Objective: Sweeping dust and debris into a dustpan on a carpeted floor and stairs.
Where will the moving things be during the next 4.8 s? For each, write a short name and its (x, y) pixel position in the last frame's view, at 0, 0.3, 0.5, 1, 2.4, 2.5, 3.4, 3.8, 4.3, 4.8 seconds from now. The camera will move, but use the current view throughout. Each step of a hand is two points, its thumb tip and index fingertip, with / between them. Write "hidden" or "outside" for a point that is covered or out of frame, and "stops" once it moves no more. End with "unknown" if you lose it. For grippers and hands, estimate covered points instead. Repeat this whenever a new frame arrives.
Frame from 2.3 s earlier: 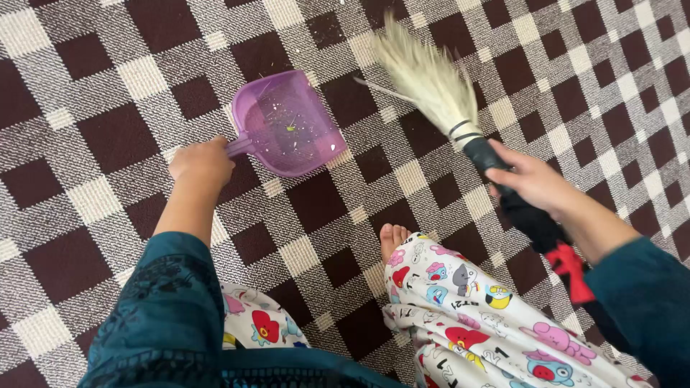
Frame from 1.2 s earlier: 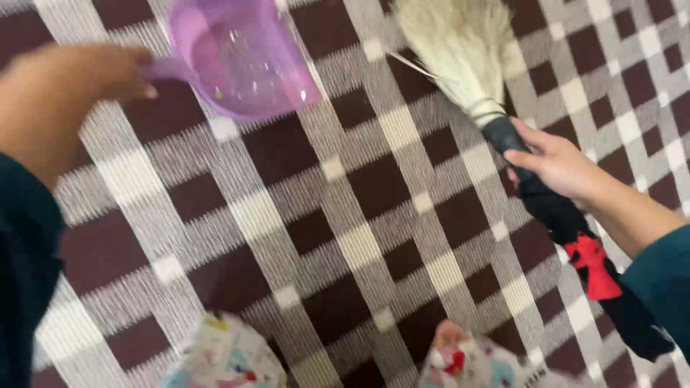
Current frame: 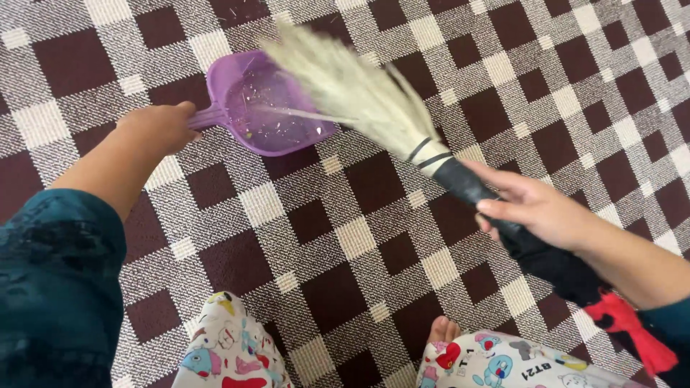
straw hand broom with black handle and red ribbon: (453, 176) (467, 175) (436, 180) (450, 171) (463, 111) (434, 130) (440, 165) (440, 179) (454, 158) (459, 133)
left hand: (201, 135)/(187, 121) (201, 137)/(188, 122) (200, 137)/(187, 121) (201, 142)/(185, 130) (200, 140)/(181, 124) (200, 139)/(181, 124) (195, 144)/(178, 132) (193, 146)/(179, 136) (193, 154)/(175, 144) (195, 156)/(175, 145)
right hand: (480, 208)/(459, 164) (487, 196)/(475, 158) (472, 201)/(445, 165) (472, 190)/(458, 152) (471, 135)/(472, 95) (446, 156)/(442, 113) (467, 194)/(447, 149) (461, 202)/(447, 166) (473, 181)/(461, 145) (478, 161)/(466, 120)

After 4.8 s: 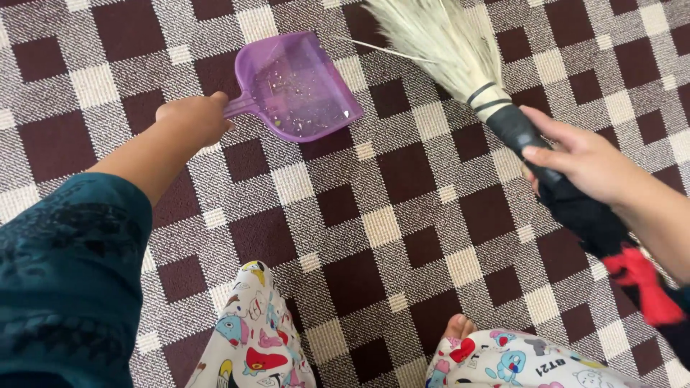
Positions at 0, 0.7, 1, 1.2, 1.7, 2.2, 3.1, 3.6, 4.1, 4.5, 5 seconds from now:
purple plastic dustpan: (294, 88) (290, 102) (286, 105) (292, 115) (294, 132) (292, 145) (248, 83) (159, 25) (87, 13) (26, 2) outside
straw hand broom with black handle and red ribbon: (507, 123) (508, 144) (464, 179) (516, 153) (498, 186) (482, 220) (520, 113) outside (339, 75) (382, 79) (409, 86)
left hand: (234, 125)/(216, 113) (224, 138)/(211, 126) (223, 141)/(212, 128) (223, 153)/(216, 137) (225, 169)/(216, 150) (230, 178)/(217, 161) (193, 132)/(171, 125) (88, 102)/(74, 95) unknown
right hand: (525, 154)/(516, 110) (520, 168)/(514, 134) (495, 205)/(473, 160) (536, 183)/(520, 140) (536, 219)/(508, 173) (529, 246)/(489, 205) (547, 150)/(535, 102) (477, 28)/outside (361, 105)/(341, 64) (404, 108)/(390, 60) (428, 114)/(416, 66)

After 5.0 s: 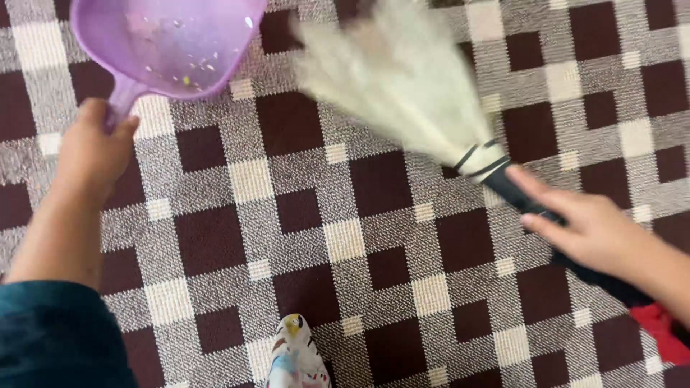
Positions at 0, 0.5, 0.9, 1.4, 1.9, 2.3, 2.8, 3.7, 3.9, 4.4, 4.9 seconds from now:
purple plastic dustpan: (167, 34) (263, 45) (291, 49) (315, 31) (321, 28) (305, 31) (313, 37) (297, 48) stops
straw hand broom with black handle and red ribbon: (501, 181) (678, 113) (573, 80) (550, 57) (631, 71) (496, 141) (484, 140) (624, 111) outside (621, 156) (503, 172)
left hand: (134, 125)/(110, 118) (214, 126)/(197, 115) (221, 95)/(205, 81) (247, 73)/(232, 63) (252, 71)/(238, 55) (248, 70)/(237, 56) (233, 70)/(236, 62) (225, 85)/(211, 74) (223, 88)/(208, 79) stops
right hand: (522, 217)/(513, 162) outside (608, 115)/(597, 61) (562, 85)/(561, 46) (641, 110)/(634, 60) (529, 175)/(513, 120) (507, 167)/(500, 126) (652, 146)/(641, 102) (682, 145)/outside (639, 195)/(636, 141) (533, 207)/(525, 155)

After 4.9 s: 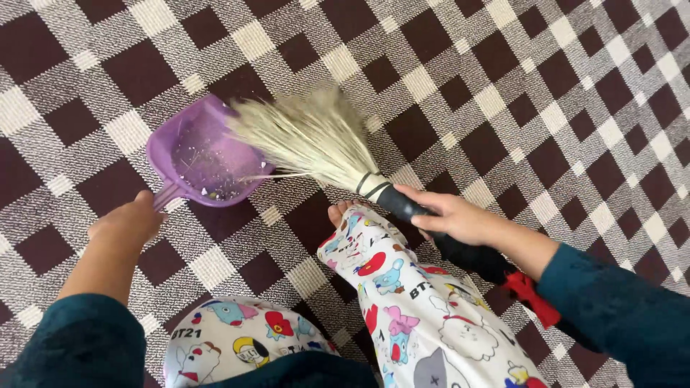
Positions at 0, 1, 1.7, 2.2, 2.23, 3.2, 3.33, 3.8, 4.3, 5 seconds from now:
purple plastic dustpan: (209, 153) (179, 157) (176, 158) (165, 157) (161, 151) (160, 152) (161, 153) (164, 156) (163, 156) (148, 164)
straw hand broom with black handle and red ribbon: (392, 200) (421, 69) (393, 132) (351, 154) (355, 135) (373, 29) (348, 83) (378, 66) (369, 139) (342, 75)
left hand: (165, 213)/(150, 207) (137, 222)/(116, 218) (134, 226)/(115, 217) (132, 223)/(108, 227) (132, 222)/(108, 226) (128, 227)/(112, 227) (132, 228)/(114, 229) (137, 229)/(117, 231) (138, 231)/(117, 231) (122, 242)/(103, 247)
right hand: (419, 220)/(403, 181) (432, 95)/(426, 58) (413, 155)/(396, 116) (379, 168)/(355, 129) (382, 151)/(360, 113) (389, 55)/(372, 18) (367, 106)/(348, 74) (390, 95)/(376, 60) (395, 158)/(376, 121) (364, 95)/(350, 61)

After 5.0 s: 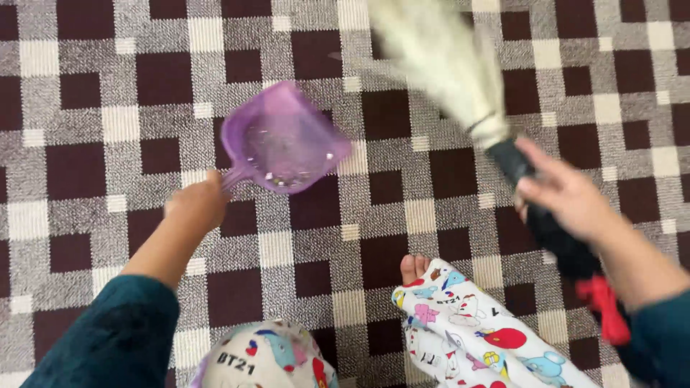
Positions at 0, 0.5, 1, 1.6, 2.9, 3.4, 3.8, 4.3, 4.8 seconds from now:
purple plastic dustpan: (282, 138) (244, 130) (245, 137) (223, 148) (176, 175) (208, 185) (221, 171) (283, 148) (367, 143)
straw hand broom with black handle and red ribbon: (507, 156) (466, 110) (495, 86) (458, 85) (381, 125) (378, 210) (391, 186) (554, 169) (637, 237)
left hand: (226, 193)/(208, 188) (199, 195)/(178, 189) (202, 197)/(179, 193) (183, 213)/(166, 208) (138, 249)/(120, 245) (156, 239)/(142, 236) (169, 231)/(150, 225) (220, 191)/(204, 183) (328, 173)/(305, 133)
right hand: (522, 187)/(521, 147) (479, 133)/(474, 91) (500, 112)/(501, 73) (461, 116)/(459, 75) (405, 153)/(388, 111) (410, 230)/(386, 188) (415, 207)/(401, 169) (564, 206)/(564, 162) (620, 261)/(656, 236)

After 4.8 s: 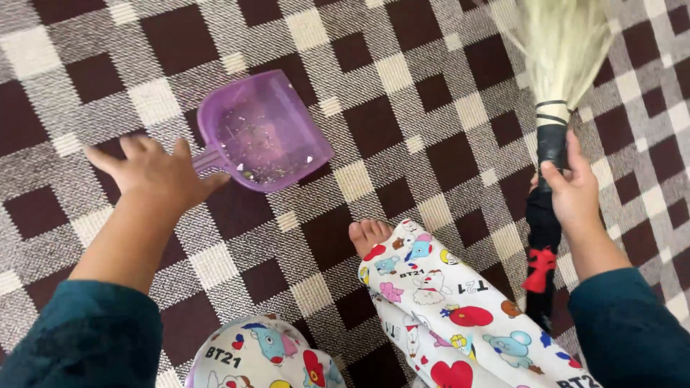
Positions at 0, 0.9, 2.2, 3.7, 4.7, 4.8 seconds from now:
purple plastic dustpan: (262, 131) (262, 131) (205, 62) (79, 1) (246, 8) (288, 22)
straw hand broom with black handle and red ribbon: (552, 140) (592, 215) (559, 198) (470, 203) (484, 183) (479, 180)
left hand: (227, 176)/(186, 140) (359, 95)/(355, 95) (214, 156)/(196, 153) (118, 120)/(97, 124) (265, 120)/(248, 105) (282, 124)/(268, 111)
right hand: (542, 168)/(568, 134) (576, 234)/(607, 219) (546, 217)/(573, 197) (480, 238)/(470, 202) (485, 215)/(496, 176) (479, 215)/(491, 176)

